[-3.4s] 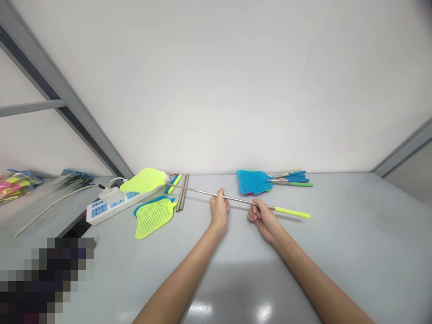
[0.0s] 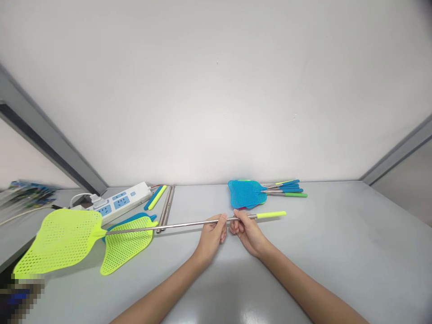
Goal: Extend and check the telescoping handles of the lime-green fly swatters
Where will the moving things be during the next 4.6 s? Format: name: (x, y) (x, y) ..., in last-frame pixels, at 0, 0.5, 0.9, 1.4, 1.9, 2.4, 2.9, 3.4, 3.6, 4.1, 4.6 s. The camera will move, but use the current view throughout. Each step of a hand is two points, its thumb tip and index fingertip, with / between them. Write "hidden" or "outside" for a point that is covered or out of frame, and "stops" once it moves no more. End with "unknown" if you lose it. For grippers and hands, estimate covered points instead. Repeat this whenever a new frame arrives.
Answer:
left hand: (226, 215)/(223, 233) (226, 214)/(223, 232) (226, 216)/(222, 234) (230, 216)/(226, 235) (231, 216)/(233, 235) (230, 215)/(233, 236) (230, 215)/(229, 236) (229, 215)/(225, 231) stops
right hand: (235, 210)/(241, 229) (235, 211)/(240, 229) (234, 212)/(239, 230) (236, 211)/(238, 230) (234, 212)/(236, 235) (235, 211)/(234, 235) (235, 212)/(233, 234) (235, 210)/(235, 230) stops

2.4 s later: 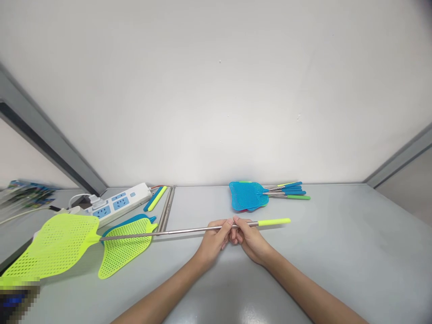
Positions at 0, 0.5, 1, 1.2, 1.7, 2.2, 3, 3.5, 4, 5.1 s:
lime-green telescoping fly swatter: (167, 232) (168, 231) (172, 223) (172, 221) (171, 223) (170, 225) (170, 226) (169, 228) (174, 229) (156, 234)
left hand: (232, 218)/(235, 240) (232, 218)/(231, 240) (231, 219)/(227, 235) (231, 218)/(227, 235) (230, 219)/(228, 238) (230, 219)/(227, 238) (223, 215)/(218, 234) (220, 216)/(215, 235) (220, 215)/(214, 235) (231, 220)/(228, 242)
right hand: (237, 214)/(236, 239) (237, 215)/(235, 238) (237, 213)/(237, 234) (237, 213)/(237, 234) (237, 214)/(238, 236) (237, 214)/(238, 236) (235, 215)/(243, 233) (236, 216)/(243, 230) (241, 215)/(249, 228) (239, 220)/(246, 241)

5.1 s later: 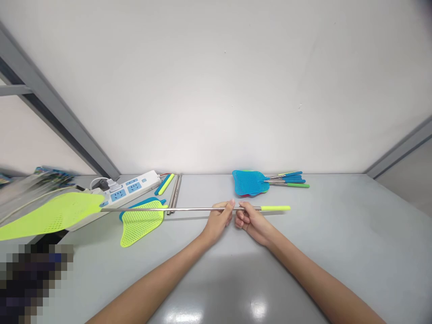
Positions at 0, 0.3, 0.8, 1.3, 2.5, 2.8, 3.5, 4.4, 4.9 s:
lime-green telescoping fly swatter: (167, 210) (166, 222) (173, 214) (175, 209) (173, 211) (172, 210) (164, 226) (164, 226) (165, 220)
left hand: (234, 200)/(231, 219) (238, 204)/(234, 225) (235, 206)/(222, 221) (229, 202)/(216, 216) (231, 202)/(223, 219) (237, 208)/(221, 215) (238, 210)/(227, 227) (234, 207)/(224, 224) (226, 201)/(219, 218)
right hand: (241, 201)/(247, 218) (238, 205)/(245, 223) (242, 205)/(249, 218) (252, 200)/(258, 214) (254, 198)/(262, 214) (253, 199)/(258, 216) (246, 208)/(258, 221) (252, 202)/(263, 217) (259, 198)/(267, 211)

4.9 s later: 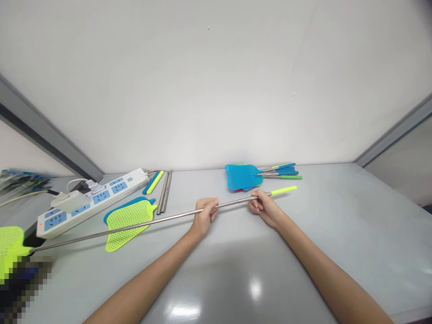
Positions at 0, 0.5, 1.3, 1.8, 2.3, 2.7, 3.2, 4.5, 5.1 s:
lime-green telescoping fly swatter: (152, 222) (154, 210) (158, 212) (163, 232) (156, 211) (158, 210) (164, 210) (223, 203) (235, 200)
left hand: (218, 199)/(211, 216) (210, 194)/(210, 212) (218, 195)/(216, 213) (227, 202)/(223, 222) (226, 194)/(215, 210) (220, 194)/(209, 210) (222, 196)/(212, 211) (214, 194)/(221, 208) (187, 195)/(198, 205)
right hand: (252, 193)/(260, 206) (253, 190)/(261, 205) (256, 189)/(265, 203) (261, 186)/(269, 198) (266, 184)/(271, 192) (274, 181)/(280, 193) (266, 182)/(264, 194) (246, 199)/(240, 197) (257, 192)/(257, 196)

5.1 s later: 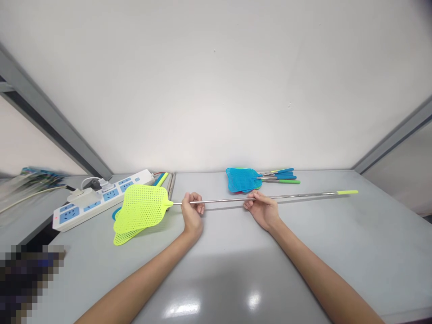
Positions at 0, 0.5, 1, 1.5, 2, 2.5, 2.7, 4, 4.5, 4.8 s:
lime-green telescoping fly swatter: (235, 200) (251, 206) (244, 214) (256, 219) (253, 211) (255, 211) (254, 206) (248, 205) (252, 204) (253, 206)
left hand: (190, 194)/(200, 204) (220, 202)/(222, 224) unknown
right hand: (255, 194)/(256, 197) (248, 194)/(240, 209) (240, 203)/(248, 229) (233, 207)/(234, 233) (235, 203)/(240, 223) (238, 201)/(247, 223) (239, 199)/(247, 217) (249, 192)/(255, 215) (249, 192)/(255, 214) (243, 198)/(251, 220)

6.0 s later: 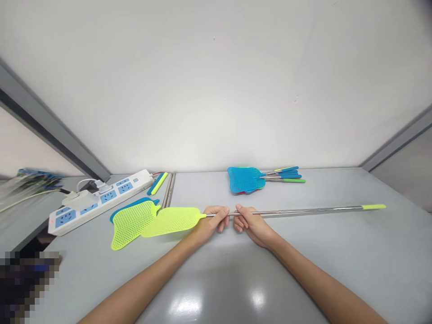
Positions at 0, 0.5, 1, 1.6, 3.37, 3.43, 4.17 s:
left hand: (228, 208)/(228, 227) (230, 208)/(228, 223) (219, 202)/(224, 218) (220, 200)/(224, 219) (226, 214)/(224, 237) (227, 214)/(225, 237) (226, 207)/(225, 227)
right hand: (239, 204)/(248, 226) (238, 204)/(247, 224) (239, 205)/(247, 222) (240, 203)/(246, 222) (238, 209)/(246, 236) (239, 208)/(245, 235) (240, 203)/(245, 224)

